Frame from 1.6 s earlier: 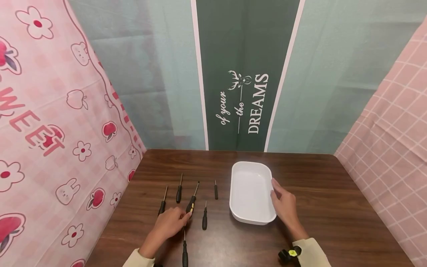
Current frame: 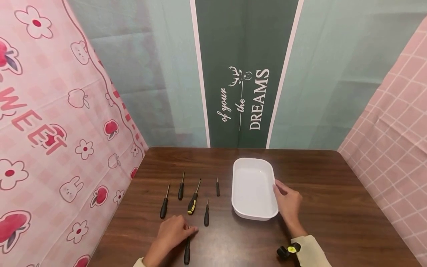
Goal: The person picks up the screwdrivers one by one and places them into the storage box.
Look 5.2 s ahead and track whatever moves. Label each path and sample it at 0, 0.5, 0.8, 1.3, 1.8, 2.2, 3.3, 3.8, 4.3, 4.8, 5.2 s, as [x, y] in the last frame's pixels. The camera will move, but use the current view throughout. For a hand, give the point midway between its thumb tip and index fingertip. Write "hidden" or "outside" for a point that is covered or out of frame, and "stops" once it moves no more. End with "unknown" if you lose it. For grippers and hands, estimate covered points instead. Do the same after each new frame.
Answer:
small black-handled screwdriver: [187, 248] [188, 249] [188, 248] [189, 239] [190, 237] [190, 235] [189, 230] [188, 220] [188, 213] [188, 205] [190, 201]
left hand: [194, 236] [193, 238] [192, 237] [193, 229] [192, 237] [192, 244] [192, 237] [191, 229] [191, 222] [190, 213] [192, 210]

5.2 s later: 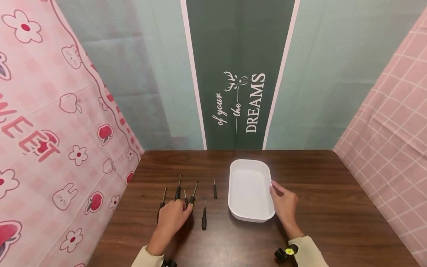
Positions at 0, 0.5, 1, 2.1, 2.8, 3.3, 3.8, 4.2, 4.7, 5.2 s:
small black-handled screwdriver: [187, 205] [189, 204] [192, 202] [203, 199] [208, 196] [211, 195] [215, 193] [217, 193] [221, 194] [225, 194]
left hand: [189, 214] [191, 213] [193, 211] [204, 208] [211, 204] [214, 203] [217, 201] [220, 201] [225, 202] [229, 202]

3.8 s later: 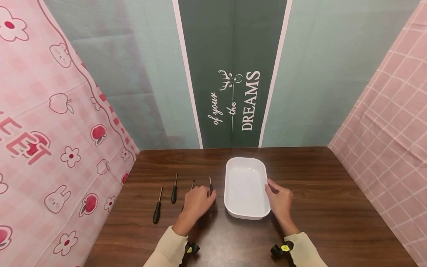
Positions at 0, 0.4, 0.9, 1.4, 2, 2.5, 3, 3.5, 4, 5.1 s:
small black-handled screwdriver: [211, 191] [214, 191] [218, 191] [222, 191] [225, 189] [230, 190] [230, 189] [230, 189] [232, 188] [234, 189]
left hand: [214, 199] [217, 199] [222, 199] [226, 199] [230, 197] [234, 197] [234, 197] [235, 197] [237, 196] [239, 198]

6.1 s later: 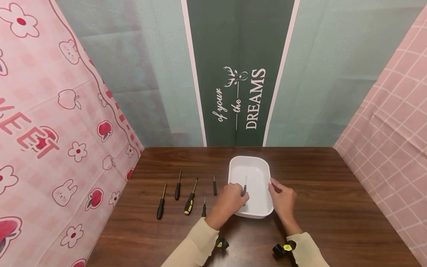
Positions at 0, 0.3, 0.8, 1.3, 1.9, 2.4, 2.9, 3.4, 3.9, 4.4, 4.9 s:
small black-handled screwdriver: [244, 191] [245, 192] [247, 195] [249, 198] stops
left hand: [249, 199] [250, 200] [250, 202] [252, 204] stops

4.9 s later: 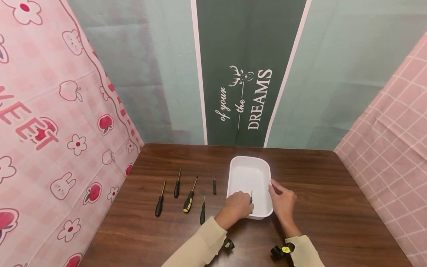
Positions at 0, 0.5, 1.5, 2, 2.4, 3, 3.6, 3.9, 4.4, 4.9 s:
left hand: [253, 208] [255, 205] [258, 202] [256, 203] [253, 204] [243, 204] [234, 204] [232, 204] [228, 201] [223, 199]

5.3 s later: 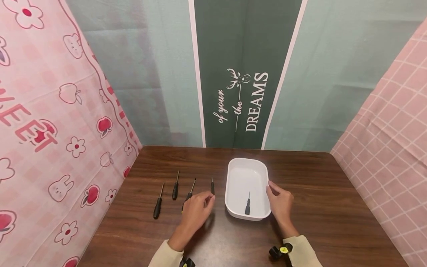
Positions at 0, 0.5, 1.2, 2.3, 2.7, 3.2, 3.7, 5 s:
left hand: [218, 201] [216, 200] [212, 201] [206, 201] [204, 201] [200, 201] [194, 201] [182, 203]

